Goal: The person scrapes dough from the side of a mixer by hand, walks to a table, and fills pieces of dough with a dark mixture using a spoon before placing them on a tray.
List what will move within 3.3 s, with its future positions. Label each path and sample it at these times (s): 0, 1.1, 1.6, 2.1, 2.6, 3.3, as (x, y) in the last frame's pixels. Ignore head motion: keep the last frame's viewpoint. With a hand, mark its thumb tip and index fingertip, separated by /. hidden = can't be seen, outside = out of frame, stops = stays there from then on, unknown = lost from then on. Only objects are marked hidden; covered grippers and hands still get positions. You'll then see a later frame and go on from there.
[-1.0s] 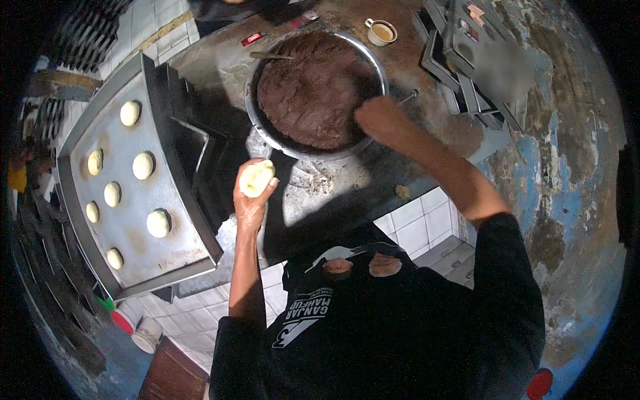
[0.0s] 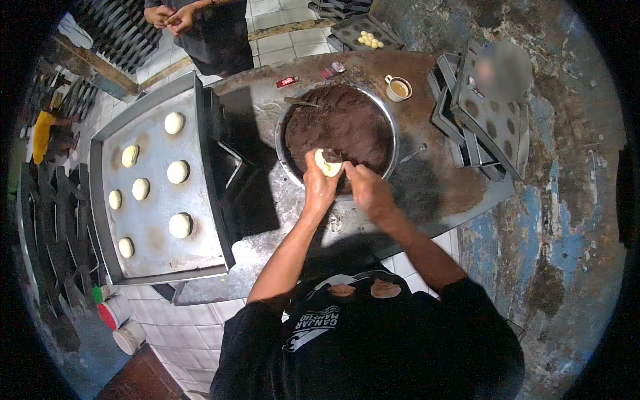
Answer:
pale dough piece: (328, 163) (403, 232) (385, 275) (369, 308) (279, 331) hidden
metal spoon: (340, 160) (373, 173) (373, 173) (373, 173) (373, 173) hidden
left hand: (338, 167)/(323, 152) (422, 236)/(415, 223) (390, 288)/(380, 282) (374, 305)/(347, 282) (249, 339)/(259, 303) (162, 325)/(158, 316)
right hand: (352, 183)/(348, 168) (415, 237)/(421, 220) (399, 294)/(397, 291) (382, 288)/(377, 274) (274, 337)/(269, 316) (157, 231)/(146, 211)

